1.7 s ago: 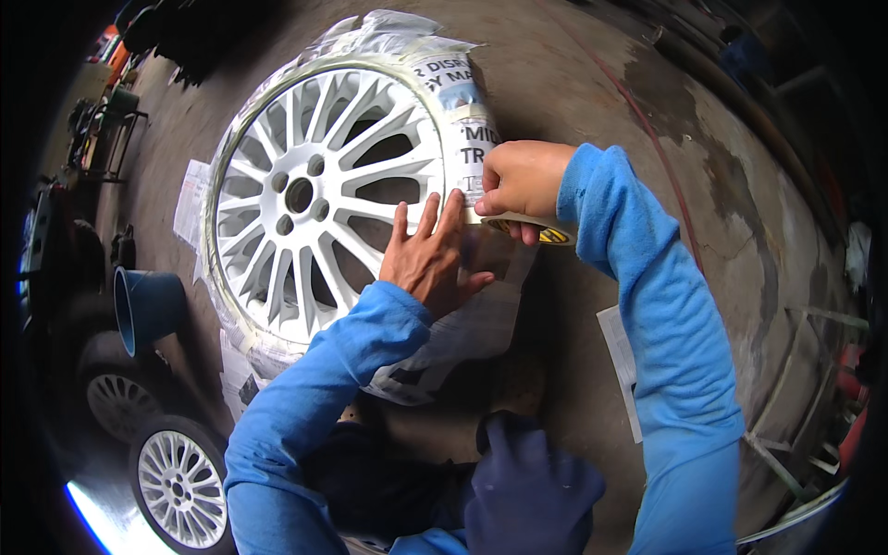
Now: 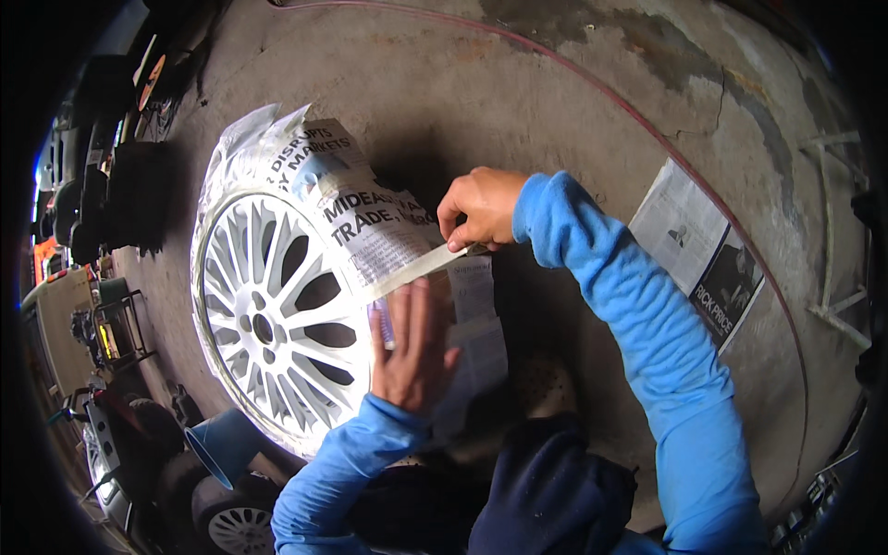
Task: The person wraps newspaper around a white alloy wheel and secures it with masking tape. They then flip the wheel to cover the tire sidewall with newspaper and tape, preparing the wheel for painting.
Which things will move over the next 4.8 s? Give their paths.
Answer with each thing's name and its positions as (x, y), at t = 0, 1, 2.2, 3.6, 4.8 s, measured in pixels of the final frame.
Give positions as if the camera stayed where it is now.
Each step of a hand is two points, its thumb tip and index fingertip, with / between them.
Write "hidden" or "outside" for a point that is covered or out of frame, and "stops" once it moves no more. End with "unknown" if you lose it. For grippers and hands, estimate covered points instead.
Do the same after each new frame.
roll of masking tape: (479, 247) (476, 248) (450, 255) hidden hidden
left hand: (451, 350)/(429, 290) (459, 339)/(440, 283) (447, 325)/(425, 262) (437, 308)/(427, 245) (436, 274)/(431, 240)
right hand: (453, 249)/(458, 243) (439, 252)/(442, 242) (423, 252)/(426, 233) (434, 242)/(433, 228) (457, 241)/(457, 229)

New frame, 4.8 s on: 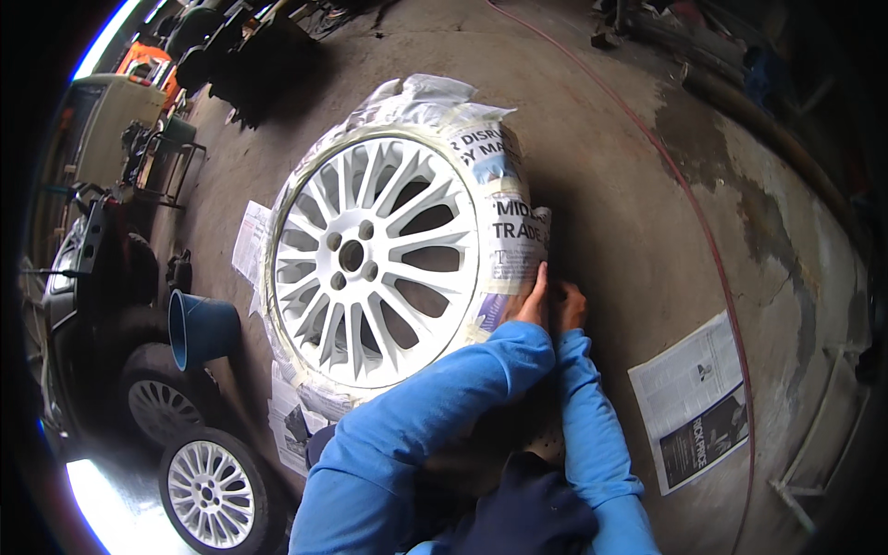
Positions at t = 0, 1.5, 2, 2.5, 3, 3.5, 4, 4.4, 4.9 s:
roll of masking tape: hidden (621, 362) (616, 368) (613, 375) (625, 379) (625, 386) (606, 373) (616, 383) (598, 375)
left hand: (516, 304)/(527, 276) (537, 362)/(516, 288) (538, 328)/(546, 281) (527, 321)/(537, 297) (554, 359)/(555, 360) (513, 353)/(521, 275) (529, 371)/(557, 337) (496, 382)/(483, 304) (504, 358)/(491, 280)
right hand: (547, 288)/(551, 279) (637, 353)/(637, 348) (631, 360)/(631, 355) (630, 368)/(629, 364) (643, 371)/(642, 366) (636, 378)/(634, 374) (619, 369)/(617, 364) (626, 373)/(626, 369) (608, 362)/(607, 357)

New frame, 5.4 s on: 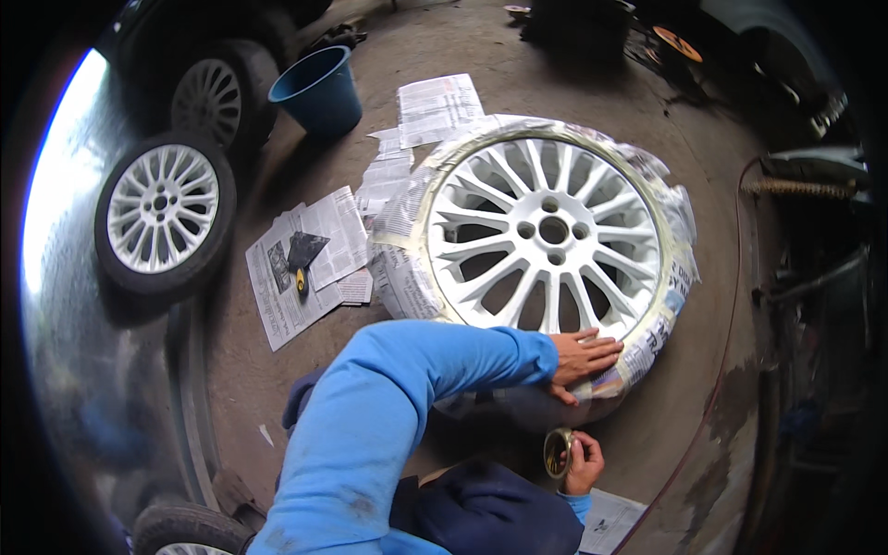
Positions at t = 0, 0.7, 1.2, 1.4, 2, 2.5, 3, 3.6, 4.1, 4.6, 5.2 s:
roll of masking tape: (558, 452) (640, 425) (651, 363) stops
left hand: (567, 404)/(617, 353) (450, 367)/(475, 330) (432, 299)/(416, 245) (432, 292)/(417, 242) (461, 218)/(445, 175) (445, 176)/(442, 170) (443, 177)/(439, 174) (440, 175)/(436, 175) (443, 175)/(436, 175) (449, 221)/(435, 173) (431, 218)/(409, 192)
right hand: (575, 441)/(574, 437) (654, 422)/(662, 412) (627, 353)/(637, 338) (627, 356)/(637, 340) (625, 358)/(635, 341) (622, 359)/(633, 341) (618, 354)/(626, 339) stops

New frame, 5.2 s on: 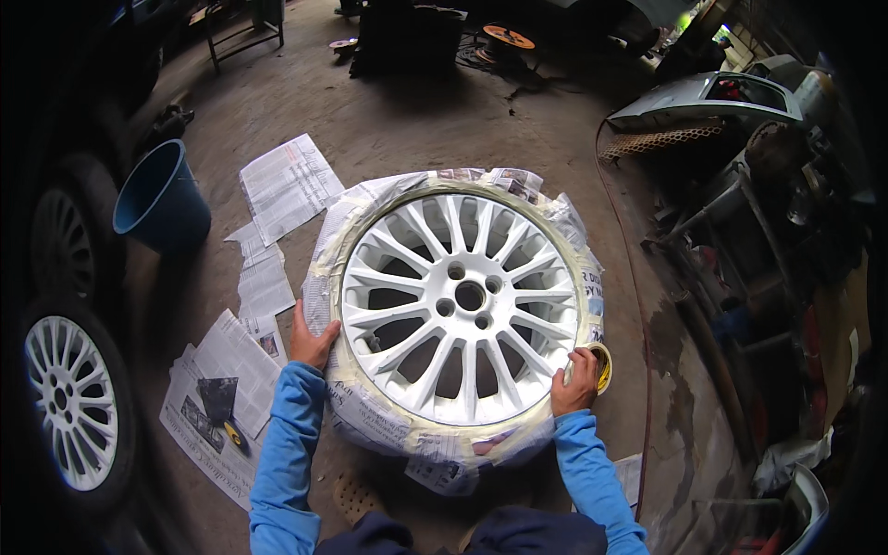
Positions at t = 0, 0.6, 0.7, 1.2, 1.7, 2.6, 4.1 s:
roll of masking tape: (597, 368) (608, 371) (610, 370) (606, 368) (597, 369) (593, 369) (565, 460)
left hand: (336, 324)/(298, 300) (326, 323)/(289, 303) (322, 321)/(276, 305) (448, 450)/(439, 402) (461, 474)/(462, 409) (472, 451)/(490, 426) (478, 502)/(489, 472)
right hand: (564, 372)/(573, 356) (558, 372)/(568, 356) (558, 371)/(568, 357) (559, 371)/(571, 356) (566, 372)/(573, 357) (565, 370)/(574, 353) (546, 457)/(553, 444)

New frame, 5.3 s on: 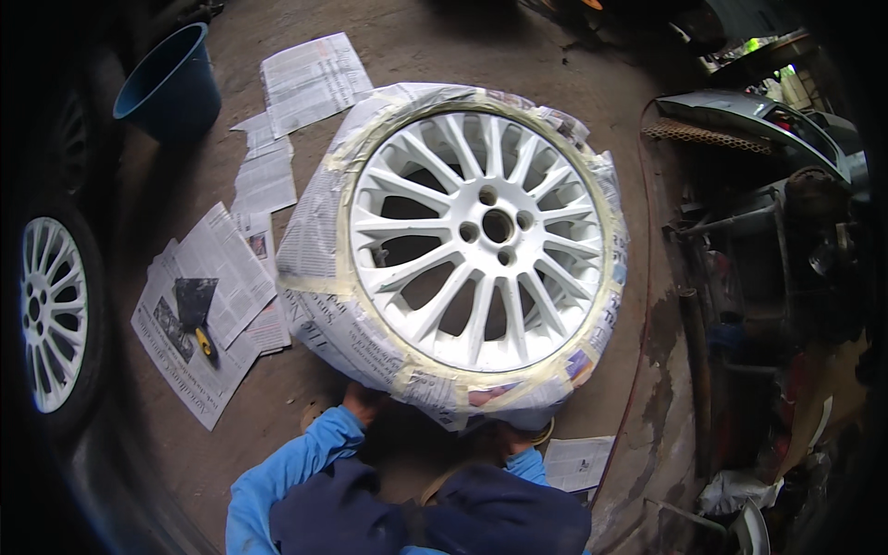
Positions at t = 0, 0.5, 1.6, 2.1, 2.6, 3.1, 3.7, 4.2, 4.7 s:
left hand: (393, 389)/(384, 365) (380, 386)/(380, 373) (381, 401)/(383, 383) (313, 305)/(310, 286) (383, 310)/(350, 251) (370, 225)/(337, 176) (365, 226)/(339, 176) (362, 201)/(343, 154) (363, 208)/(347, 155)
right hand: (498, 397)/(479, 382) (526, 403)/(503, 389) (526, 382)/(525, 373) (619, 365)/(639, 350) (545, 342)/(576, 318) (570, 298)/(599, 280) (574, 294)/(606, 277) (581, 288)/(608, 274) unknown

